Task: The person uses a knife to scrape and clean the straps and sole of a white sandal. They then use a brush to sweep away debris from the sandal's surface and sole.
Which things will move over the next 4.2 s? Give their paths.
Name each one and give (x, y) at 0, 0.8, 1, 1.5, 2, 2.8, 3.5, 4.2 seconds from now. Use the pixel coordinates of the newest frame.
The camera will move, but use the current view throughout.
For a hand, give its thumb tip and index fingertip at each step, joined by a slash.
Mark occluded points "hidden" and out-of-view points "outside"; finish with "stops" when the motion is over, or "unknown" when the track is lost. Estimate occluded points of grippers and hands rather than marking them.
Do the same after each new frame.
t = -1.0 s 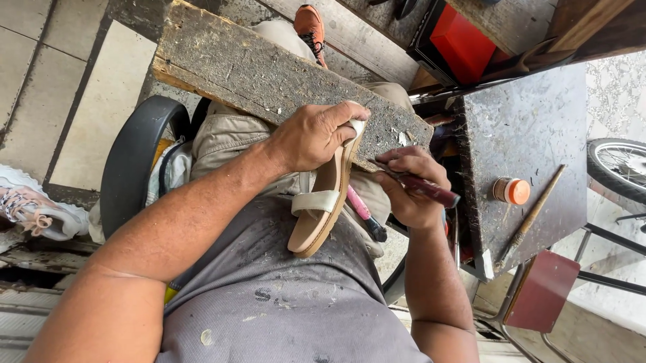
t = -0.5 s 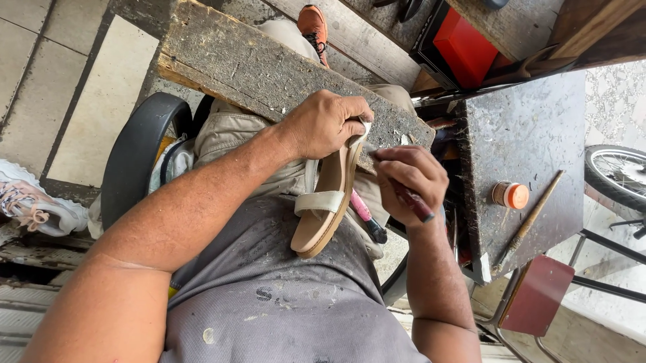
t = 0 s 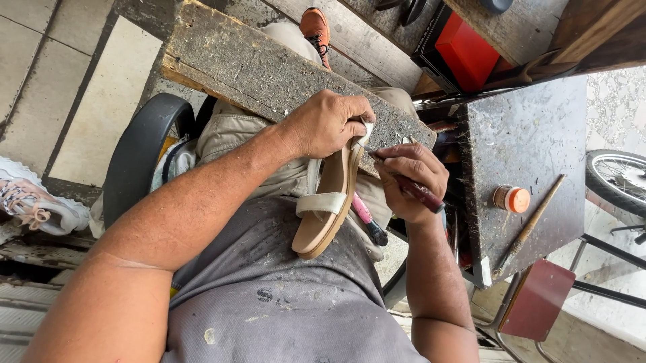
white sandal with tan sole: (332, 190) (340, 177) (345, 177) (358, 176) (349, 194) (348, 192) (344, 169) (349, 81)
knife with dark red handle: (406, 183) (513, 147) (503, 139) (500, 144) stops
pink-handled brush: (366, 217) (366, 217) (366, 217) (366, 202) (407, 185) (443, 183) (467, 189) (517, 226)
left hand: (370, 129)/(367, 127) (347, 138)/(346, 109) (353, 142)/(351, 117) (367, 198)/(393, 91) (382, 213)/(399, 91) (379, 216)/(400, 96) (343, 167)/(334, 99) (319, 137)/(315, 70)
right hand: (372, 166)/(379, 170) (492, 164)/(507, 153) (499, 149)/(524, 138) (375, 204)/(375, 205) (412, 192)/(417, 196) (432, 177)/(432, 187) (483, 180)/(485, 186) (514, 241)/(524, 224)

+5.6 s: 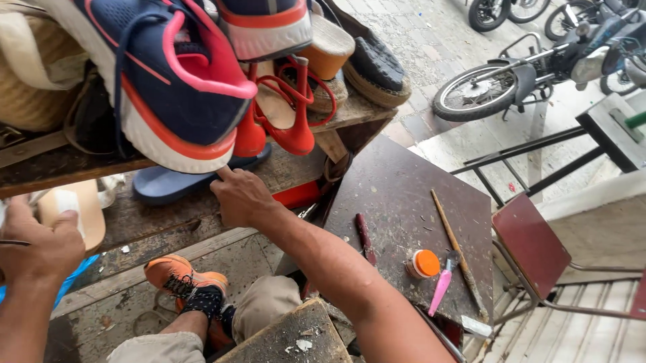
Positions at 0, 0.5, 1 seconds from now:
left hand: (68, 210)/(36, 196) (156, 340)/(137, 306) outside/(224, 346)
right hand: (226, 208)/(220, 196) (364, 345)/(363, 352) (423, 279)/(432, 256)

